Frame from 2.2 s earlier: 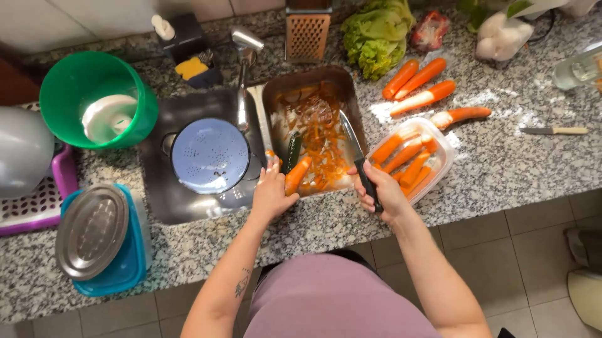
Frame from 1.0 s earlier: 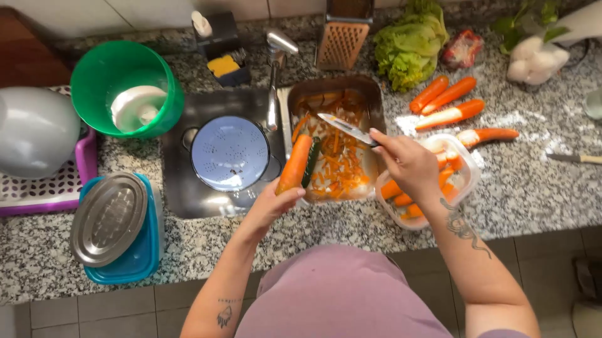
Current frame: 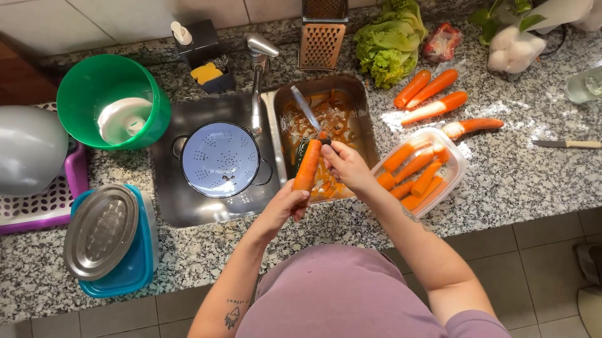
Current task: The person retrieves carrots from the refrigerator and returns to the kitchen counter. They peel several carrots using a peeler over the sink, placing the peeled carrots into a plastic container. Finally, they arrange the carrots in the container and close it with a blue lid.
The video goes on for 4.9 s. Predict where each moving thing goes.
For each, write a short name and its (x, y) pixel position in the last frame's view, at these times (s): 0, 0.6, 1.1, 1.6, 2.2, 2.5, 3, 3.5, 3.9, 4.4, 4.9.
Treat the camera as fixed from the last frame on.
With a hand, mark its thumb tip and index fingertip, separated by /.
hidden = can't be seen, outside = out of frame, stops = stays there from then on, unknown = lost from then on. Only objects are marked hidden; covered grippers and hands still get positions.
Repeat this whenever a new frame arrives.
black-handled peeler knife: (317, 128) (331, 145) (311, 186) (311, 180) (344, 137) (312, 186) (326, 155) (314, 172) (352, 128) (337, 156) (318, 167)
thick tapered carrot: (307, 168) (292, 168) (292, 163) (295, 163) (291, 166) (293, 167) (290, 177) (291, 171) (291, 168) (285, 178) (291, 172)
left hand: (309, 193)/(313, 185) (298, 202)/(297, 192) (300, 193)/(297, 190) (307, 193)/(298, 177) (304, 191)/(298, 183) (306, 196)/(297, 189) (295, 206)/(289, 188) (297, 204)/(297, 190) (305, 196)/(283, 175) (267, 162)/(298, 174) (304, 180)/(289, 171)
right hand: (324, 146)/(321, 153) (348, 154)/(336, 144) (339, 188)/(319, 181) (339, 185)/(316, 175) (365, 150)/(352, 137) (342, 187)/(319, 179) (352, 163)/(332, 153) (346, 179)/(325, 169) (366, 142)/(357, 129) (352, 169)/(343, 157) (337, 173)/(325, 163)

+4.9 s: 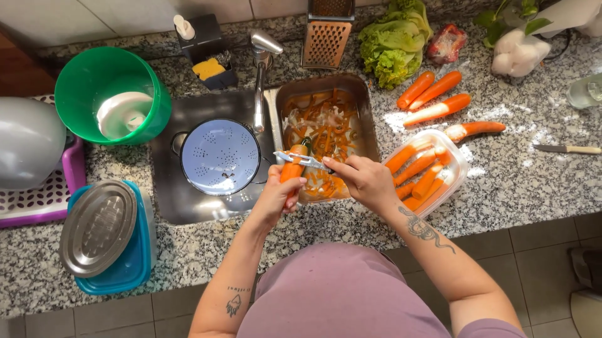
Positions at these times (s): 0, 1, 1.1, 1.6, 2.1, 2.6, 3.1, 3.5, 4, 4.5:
black-handled peeler knife: (320, 165) (321, 167) (340, 145) (348, 137) (358, 132) (355, 137) (353, 136) (333, 153) (322, 163) (321, 168)
left hand: (305, 178)/(290, 169) (300, 183)/(289, 175) (301, 184)/(289, 177) (299, 180)/(297, 174) (303, 186)/(295, 175) (297, 180)/(292, 174) (303, 185)/(293, 171) (297, 180)/(301, 175) (297, 169)/(299, 168) (304, 181)/(295, 170)
right hand: (338, 172)/(326, 161) (343, 177)/(332, 166) (354, 157)/(345, 145) (367, 150)/(356, 136) (373, 144)/(367, 131) (372, 150)/(363, 136) (368, 151)/(362, 138) (355, 167)/(339, 154) (343, 169)/(331, 158) (343, 180)/(331, 167)

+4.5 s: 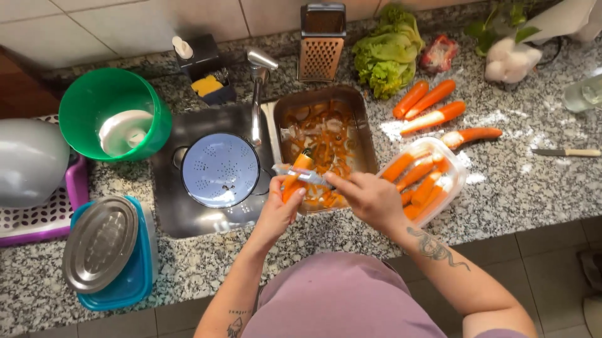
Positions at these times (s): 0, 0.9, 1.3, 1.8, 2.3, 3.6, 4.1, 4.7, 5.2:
black-handled peeler knife: (319, 179) (317, 183) (339, 161) (336, 153) (337, 164) (358, 144) (336, 168) (319, 190) (316, 184)
left hand: (302, 193)/(293, 181) (296, 192)/(293, 186) (296, 192)/(298, 186) (294, 187)/(298, 179) (296, 185)/(303, 176) (304, 196)/(298, 177) (300, 192)/(307, 180) (306, 197)/(297, 182) (307, 200)/(294, 182)
right hand: (341, 190)/(328, 178) (338, 194)/(325, 181) (355, 173)/(348, 159) (351, 164)/(341, 153) (353, 174)/(346, 161) (370, 156)/(367, 144) (354, 179)/(346, 166) (342, 200)/(330, 187) (336, 193)/(325, 181)

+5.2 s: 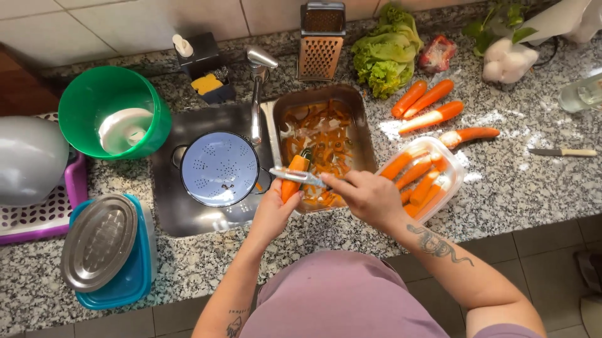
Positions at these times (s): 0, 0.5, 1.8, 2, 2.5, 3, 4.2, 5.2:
black-handled peeler knife: (316, 181) (327, 162) (348, 146) (324, 173) (346, 140) (378, 126) (356, 178) (352, 235)
thick tapered carrot: (293, 179) (291, 181) (293, 180) (295, 179) (302, 180) (342, 162) (420, 183) (420, 183)
left hand: (307, 197)/(294, 180) (302, 191)/(299, 188) (305, 187)/(302, 186) (305, 188)/(306, 186) (315, 190)/(313, 183) (326, 193)/(325, 197) (313, 136)/(327, 142) (283, 212)/(279, 213)
right hand: (335, 190)/(325, 178) (344, 174)/(332, 161) (365, 159)/(357, 144) (346, 186)/(334, 172) (352, 152)/(345, 159) (354, 153)/(361, 146) (362, 194)/(365, 182) (357, 257)/(362, 247)

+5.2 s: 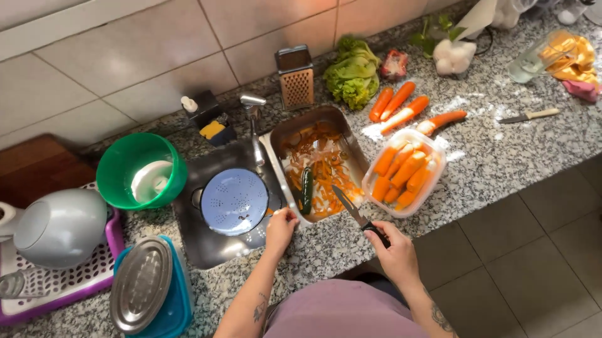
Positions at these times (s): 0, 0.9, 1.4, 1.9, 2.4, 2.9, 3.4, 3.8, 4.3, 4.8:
black-handled peeler knife: (359, 217) (522, 108) (450, 103) (500, 113) (457, 148) (470, 165) (424, 151) (372, 146) (346, 137) (349, 154)
long curved unpeeled carrot: (441, 121) (441, 121) (441, 119) (465, 115) (411, 163) (382, 196) (359, 181) (344, 176) (323, 165) (309, 167)
left hand: (298, 220)/(295, 222) (341, 184)/(336, 192) (350, 183)/(346, 193) (415, 145)/(409, 143) (400, 156)/(382, 133) (357, 207)/(335, 182) (335, 195)/(324, 184) (330, 186)/(311, 178) (317, 177)/(290, 172) (303, 177)/(278, 169)
right hand: (369, 234)/(371, 227) (499, 131)/(516, 136) (454, 122)/(461, 111) (477, 126)/(492, 125) (427, 183)/(450, 176) (420, 201)/(451, 192) (435, 157)/(419, 156) (376, 158)/(370, 163) (347, 142)/(350, 158) (354, 133)/(350, 163)

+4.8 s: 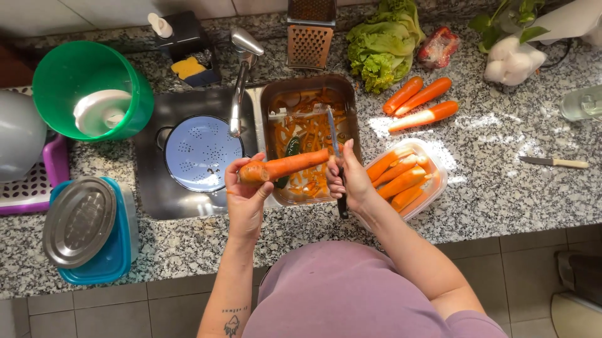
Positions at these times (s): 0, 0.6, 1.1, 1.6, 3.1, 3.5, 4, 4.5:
black-handled peeler knife: (338, 161) (342, 199) (329, 213) (312, 199) (396, 150) (394, 149) (411, 119) (461, 149)
long curved unpeeled carrot: (285, 166) (276, 204) (302, 233) (300, 225) (290, 192) (292, 196) (299, 200) (393, 201)
left hand: (272, 180)/(246, 159) (276, 211)/(259, 184) (311, 248)/(300, 214) (308, 239)/(300, 206) (304, 203)/(291, 173) (305, 206)/(292, 176) (306, 190)/(301, 174) (385, 208)/(395, 188)
right hand: (352, 139)/(335, 172) (345, 171)/(327, 187) (311, 251)/(331, 224) (305, 228)/(318, 214) (397, 166)/(405, 166) (395, 163)/(402, 161) (391, 145)/(414, 141) (434, 170)/(449, 168)

